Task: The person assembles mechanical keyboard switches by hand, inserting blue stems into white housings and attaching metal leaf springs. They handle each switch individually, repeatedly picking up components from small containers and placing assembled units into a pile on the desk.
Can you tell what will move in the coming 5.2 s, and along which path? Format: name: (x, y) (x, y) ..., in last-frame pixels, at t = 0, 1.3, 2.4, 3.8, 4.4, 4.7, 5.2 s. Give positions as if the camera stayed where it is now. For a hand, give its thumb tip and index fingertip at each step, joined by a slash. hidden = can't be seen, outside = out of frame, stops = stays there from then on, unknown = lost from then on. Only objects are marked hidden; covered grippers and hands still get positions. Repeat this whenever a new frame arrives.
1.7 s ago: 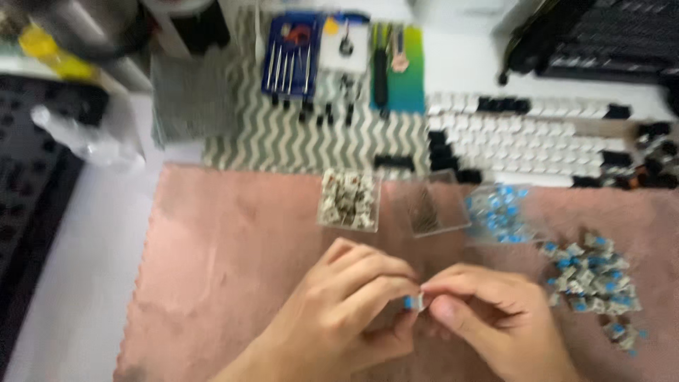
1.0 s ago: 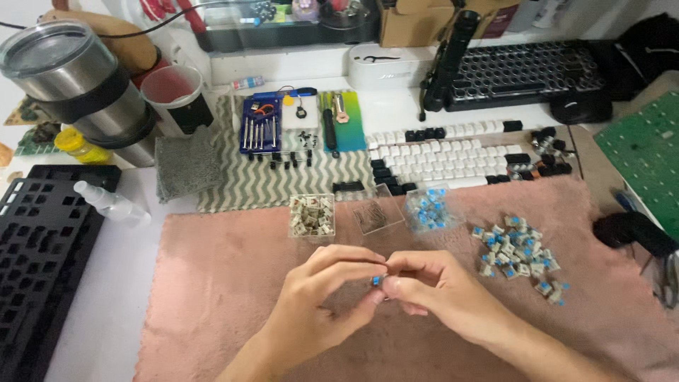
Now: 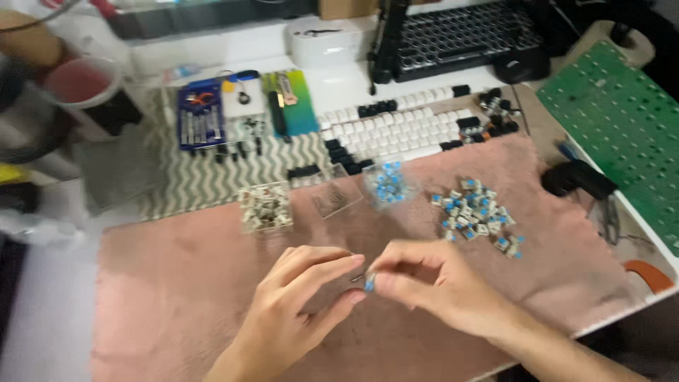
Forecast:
clear switch top with blue stem: hidden hidden (328, 246) (322, 256) (323, 259) (318, 257) (322, 247)
white switch bottom housing: hidden hidden hidden hidden (246, 198) (279, 185) (364, 214)
left hand: (361, 292)/(358, 262) (324, 263)/(331, 251) (322, 253)/(332, 241) (324, 271)/(317, 232) (325, 275)/(323, 243) (320, 272)/(316, 244) (319, 263)/(318, 229)
right hand: (374, 280)/(370, 287) (387, 181)/(384, 173) (389, 259)/(367, 255) (347, 250)/(322, 240) (252, 204)/(244, 193) (286, 194)/(270, 181) (370, 225)/(358, 201)

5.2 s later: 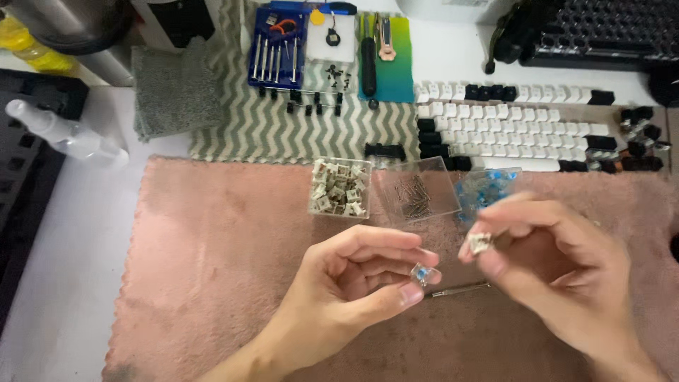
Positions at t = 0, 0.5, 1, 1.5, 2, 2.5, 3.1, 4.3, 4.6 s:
clear switch top with blue stem: (421, 274) (410, 264) (407, 272) (406, 274) (411, 278) (415, 283) (409, 280) (416, 294) (412, 288)
white switch bottom housing: (480, 243) (464, 270) (458, 274) (453, 275) (453, 280) (456, 267) (465, 261) (437, 298) (442, 293)
small metal spring: hidden (420, 267) (419, 273) (419, 277) (423, 282) (424, 288) hidden (426, 293) (426, 286)
left hand: (414, 294)/(420, 247) (409, 285)/(410, 251) (409, 295)/(408, 264) (411, 301)/(409, 266) (411, 306)/(410, 271) (413, 306)/(416, 276) (413, 310)/(410, 273) (420, 319)/(416, 285) (418, 316)/(411, 281)
right hand: (481, 257)/(478, 225) (473, 276)/(459, 257) (467, 290)/(454, 261) (464, 290)/(454, 257) (461, 299)/(457, 270) (469, 281)/(461, 265) (473, 278)/(455, 254) (441, 311)/(445, 287) (441, 309)/(448, 284)

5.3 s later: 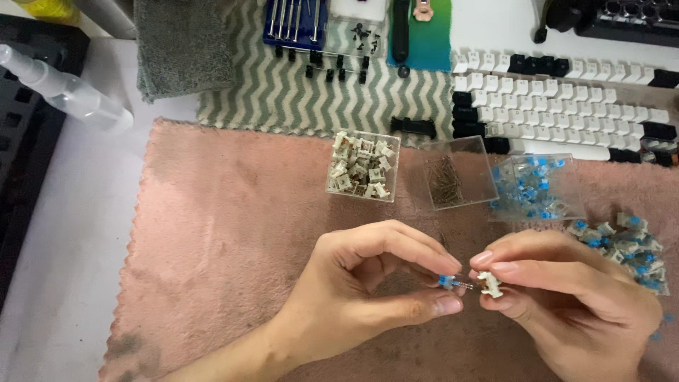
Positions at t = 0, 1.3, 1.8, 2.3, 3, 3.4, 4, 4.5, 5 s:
clear switch top with blue stem: (447, 281) (444, 288) (458, 290) (456, 289) (460, 293) (456, 291) (455, 302) (441, 273) (450, 291)
white switch bottom housing: (489, 284) (464, 289) (469, 289) (470, 291) (471, 296) (468, 294) (466, 304) (453, 277) (453, 278)
left hand: (453, 310)/(450, 277) (455, 314)/(449, 283) (453, 305)/(468, 281) (456, 312)/(457, 291) (454, 313)/(456, 298) (456, 309)/(457, 280) (461, 316)/(466, 290) (447, 296)/(475, 251) (466, 305)/(488, 286)
right hand: (487, 294)/(491, 271) (473, 298)/(473, 278) (483, 298)/(480, 280) (483, 305)/(480, 286) (481, 308)/(483, 291) (481, 306)/(473, 291) (471, 303)/(468, 314) (461, 272)/(461, 243) (455, 287)/(482, 259)

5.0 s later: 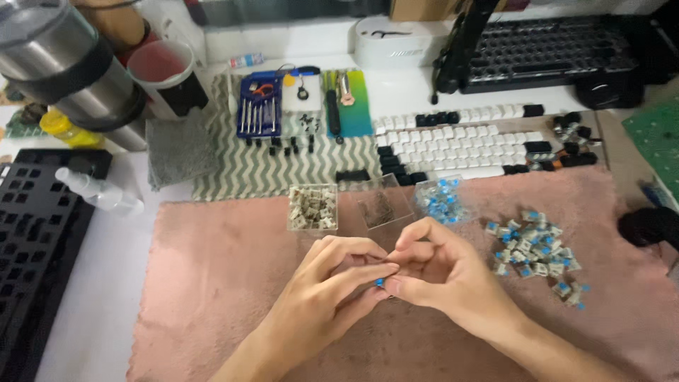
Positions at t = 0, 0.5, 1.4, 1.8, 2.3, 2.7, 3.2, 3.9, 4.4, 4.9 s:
clear switch top with blue stem: (380, 282) (383, 280) (531, 216) hidden hidden hidden hidden hidden hidden hidden
white switch bottom housing: (380, 273) (382, 274) (529, 220) hidden hidden hidden hidden hidden hidden hidden
clear switch top with blue stem: hidden hidden hidden hidden hidden (442, 190) (429, 216) (389, 280) (375, 259) (379, 264)
left hand: (387, 287)/(392, 267) (387, 290)/(380, 261) (369, 273)/(372, 273) (366, 267)/(370, 259) (366, 273)/(382, 263) (368, 274)/(379, 273) (371, 268)/(379, 251) (384, 284)/(392, 269) (362, 263)/(387, 243) (365, 266)/(389, 252)
right hand: (390, 284)/(403, 257) (399, 280)/(408, 259) (541, 215)/(518, 210) (538, 227)/(531, 216) (438, 194)/(447, 182) (448, 198)/(448, 188) (439, 228)/(429, 211) (386, 199)/(375, 193) (348, 194)/(348, 189) (293, 231)/(303, 215)

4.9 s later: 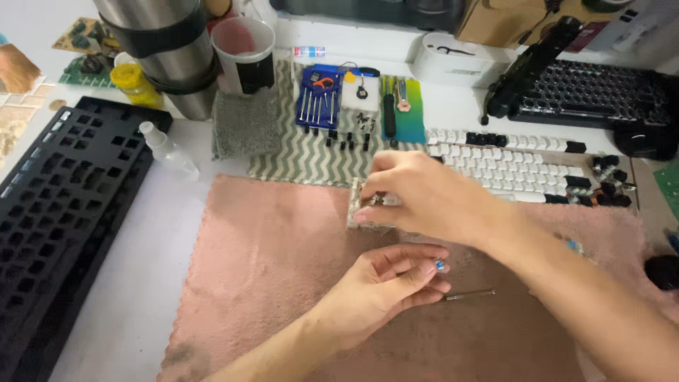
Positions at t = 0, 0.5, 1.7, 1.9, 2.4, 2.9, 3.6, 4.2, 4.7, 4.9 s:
clear switch top with blue stem: (439, 265) (433, 263) (415, 252) (410, 248) (411, 245) (434, 258) (426, 258) (430, 261) stops
white switch bottom housing: hidden (382, 203) (416, 275) (413, 272) (412, 269) (431, 281) (425, 280) (429, 283) stops
small metal spring: (435, 260) (435, 260) (435, 260) (435, 260) (435, 260) (443, 259) (446, 260) (454, 268) (445, 275) (441, 278)
left hand: (429, 265)/(446, 256) (425, 264)/(443, 250) (411, 255)/(415, 242) (406, 253)/(413, 240) (408, 249)/(413, 236) (432, 264)/(439, 252) (420, 262)/(429, 252) (429, 263)/(435, 254) stops
right hand: (358, 221)/(364, 208) (388, 214)/(391, 211) (445, 279)/(443, 256) (451, 282)/(446, 269) (448, 272)/(441, 262) (456, 271)/(452, 264) (456, 269)/(462, 264) (462, 273)/(463, 260) (452, 288)/(449, 280) (450, 294)/(444, 283)

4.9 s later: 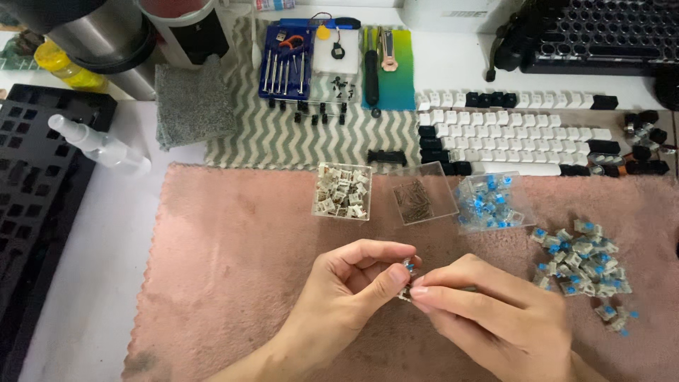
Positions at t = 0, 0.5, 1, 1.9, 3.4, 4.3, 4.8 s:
white switch bottom housing: (405, 294) (407, 291) (419, 298) (448, 278) stops
small metal spring: (417, 287) (406, 292) (421, 301) (447, 281) stops
left hand: (404, 272)/(414, 256) (401, 273)/(412, 255) (403, 278)/(411, 259) (410, 296)/(413, 263) (407, 291)/(409, 264) (408, 295)/(414, 269) (402, 276)/(416, 263)
right hand: (425, 307)/(416, 297) (403, 315)/(429, 274) (412, 308)/(428, 283) (440, 296)/(459, 274) stops

